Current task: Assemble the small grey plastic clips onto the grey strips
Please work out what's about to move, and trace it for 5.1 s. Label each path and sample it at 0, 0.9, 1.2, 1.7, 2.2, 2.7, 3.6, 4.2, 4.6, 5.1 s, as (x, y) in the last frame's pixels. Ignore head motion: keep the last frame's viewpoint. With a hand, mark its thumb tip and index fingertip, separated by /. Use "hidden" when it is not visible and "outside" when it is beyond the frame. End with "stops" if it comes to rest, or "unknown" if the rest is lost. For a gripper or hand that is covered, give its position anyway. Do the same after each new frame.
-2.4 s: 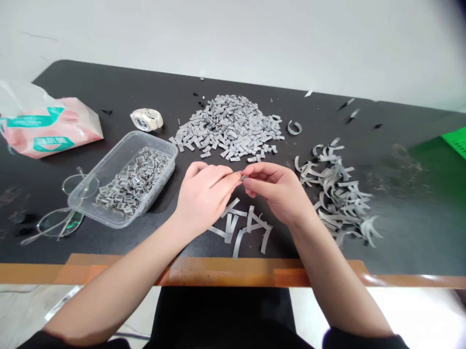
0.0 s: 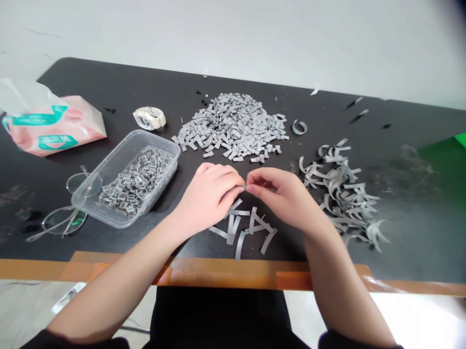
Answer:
grey strip: (245, 186) (246, 183) (249, 184) (245, 183) (240, 185) (240, 186) (237, 173) (237, 173) (237, 173) hidden
grey strip: (236, 205) (236, 205) (236, 205) (236, 205) hidden hidden (238, 192) (253, 180) (246, 182) (250, 184)
left hand: (241, 185)/(241, 191) (244, 185)/(244, 193) (243, 185)/(245, 188) (239, 183)/(242, 180) (242, 187)/(243, 187) (238, 187)/(233, 189) (228, 191)/(228, 195) (248, 194)/(237, 192) (246, 186)/(240, 186) (244, 188)/(252, 180)
right hand: (245, 186)/(247, 191) (248, 176)/(250, 183) (251, 178)/(249, 178) (245, 186)/(247, 182) (243, 180)/(244, 186) (245, 181)/(245, 186) (244, 192)/(249, 198) (267, 177)/(278, 189) (247, 182)/(247, 174) (246, 185)/(246, 186)

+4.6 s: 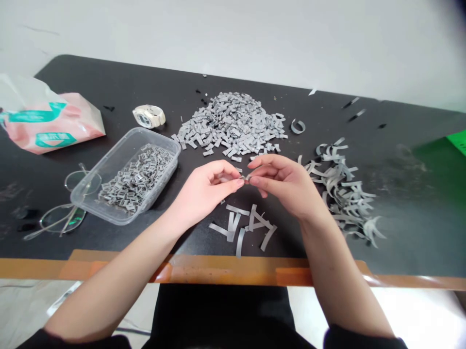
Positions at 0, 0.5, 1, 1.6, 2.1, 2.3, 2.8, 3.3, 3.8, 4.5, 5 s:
grey strip: (247, 178) (250, 180) (246, 178) (250, 180) (247, 181) (246, 179) (257, 179) (249, 183) (246, 184) (249, 188) (243, 182)
left hand: (246, 183)/(240, 183) (245, 184)/(252, 177) (240, 181)/(248, 175) (242, 184)/(249, 180) (243, 185)/(248, 185) (240, 181)/(246, 180) (248, 182)/(247, 174) (250, 188)/(250, 184) (247, 186)/(250, 185) (252, 192)/(255, 191) (249, 188)/(251, 185)
right hand: (247, 179)/(247, 171) (247, 181)/(247, 183) (248, 183)/(251, 178) (250, 186)/(265, 179) (246, 184)/(257, 178) (246, 185)/(245, 183) (259, 183)/(256, 174) (253, 187)/(255, 186) (251, 191)/(255, 192) (251, 198)/(261, 183) (250, 185)/(254, 179)

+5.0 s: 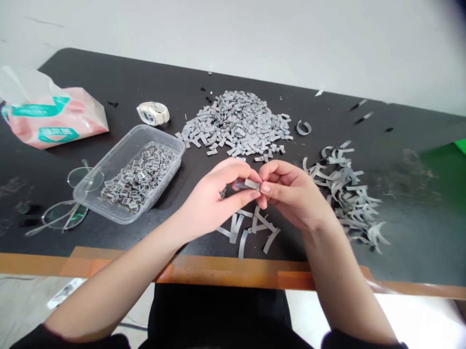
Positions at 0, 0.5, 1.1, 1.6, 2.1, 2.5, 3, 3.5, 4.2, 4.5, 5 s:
grey strip: (251, 184) (251, 177) (251, 191) (256, 199) (249, 205) (249, 200) (257, 193) (252, 179) stops
handful of small grey clips: (224, 193) (224, 194) (225, 195) (229, 202) (232, 214) (231, 207) (227, 200) (226, 186) stops
left hand: (256, 190)/(259, 188) (257, 187)/(259, 185) (259, 200)/(264, 193) (264, 203)/(266, 199) (249, 209)/(246, 215) (245, 206)/(239, 207) (255, 198)/(256, 191) (248, 180)/(255, 179) (249, 179)/(251, 176) (247, 180)/(250, 179) (252, 181)/(251, 178)
right hand: (258, 187)/(262, 181) (256, 190)/(255, 171) (259, 198)/(262, 183) (266, 201)/(269, 187) (257, 205)/(262, 192) (260, 198)/(267, 190) (277, 184)/(266, 187) (253, 182)/(256, 181) (254, 180)/(251, 177) (252, 178)/(248, 180) (254, 175)/(254, 184)

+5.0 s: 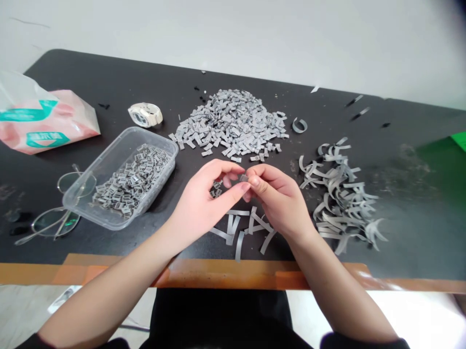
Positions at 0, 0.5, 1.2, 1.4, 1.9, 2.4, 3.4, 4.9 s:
grey strip: (238, 212) (238, 212) (238, 212) (238, 212) (238, 212) (238, 212) (238, 212) (236, 195)
left hand: (245, 182)/(244, 180) (243, 182)/(239, 188) (235, 187)/(236, 195) (235, 186)/(235, 195) (239, 187)/(228, 194) (237, 186)/(228, 195) (237, 182)/(230, 191) (235, 181)/(232, 183)
right hand: (246, 177)/(248, 186) (241, 182)/(248, 186) (238, 191)/(240, 184) (238, 192)/(238, 183) (241, 191)/(237, 190) (240, 192)/(232, 189) (237, 188)/(239, 191) (240, 203)/(242, 204)

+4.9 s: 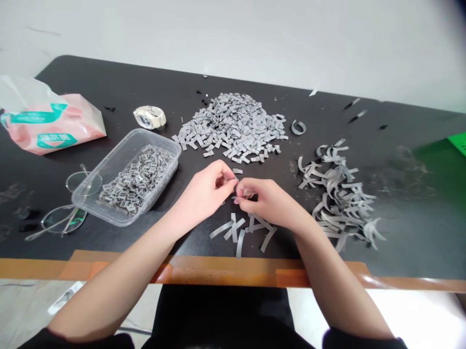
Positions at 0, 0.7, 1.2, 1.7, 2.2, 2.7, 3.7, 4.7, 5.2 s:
grey strip: (237, 194) (243, 178) (243, 176) (246, 180) (244, 182) (243, 179) (250, 187) (245, 188) (240, 188)
handful of small grey clips: (219, 182) (218, 187) (217, 186) hidden hidden hidden (220, 193) (222, 193) (224, 194)
left hand: (236, 180)/(233, 182) (241, 182)/(243, 179) (242, 181)/(244, 178) (242, 184)/(244, 181) (242, 184)/(243, 183) (242, 183)/(242, 179) (252, 190)/(251, 188) (251, 194)/(254, 192) (248, 191)/(250, 191)
right hand: (241, 202)/(243, 203) (243, 178)/(243, 175) (249, 178)/(247, 176) (249, 183)/(251, 175) (246, 183)/(247, 181) (246, 178)/(246, 174) (258, 186)/(256, 186) (251, 198)/(257, 194) (245, 188)/(253, 180)

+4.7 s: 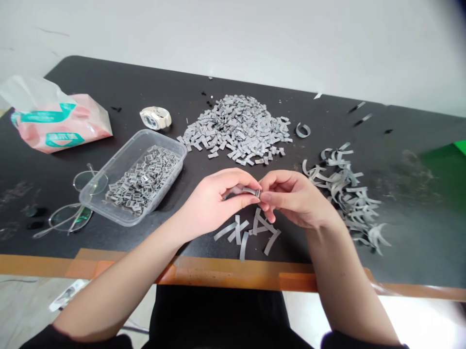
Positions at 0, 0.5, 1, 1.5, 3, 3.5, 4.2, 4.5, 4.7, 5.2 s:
grey strip: (251, 191) (247, 191) (247, 179) (250, 179) (256, 180) (254, 183) (250, 179) (249, 180) (259, 155) hidden
handful of small grey clips: (228, 196) (229, 196) (228, 192) (226, 188) (225, 192) (224, 187) (223, 187) (221, 185) hidden hidden
left hand: (257, 196)/(260, 195) (254, 193)/(256, 194) (253, 187)/(255, 181) (252, 186)/(256, 182) (255, 188)/(252, 186) (249, 181)/(248, 188) (243, 179)/(242, 187) (242, 178)/(240, 186) (231, 176)/(232, 177) (223, 192)/(223, 195)
right hand: (258, 201)/(263, 197) (252, 191)/(259, 183) (253, 186)/(251, 188) (261, 185)/(260, 184) (258, 178)/(265, 181) (254, 188)/(252, 180) (248, 182)/(246, 182) (248, 184)/(249, 179) (258, 166)/(259, 156) (236, 213)/(240, 220)

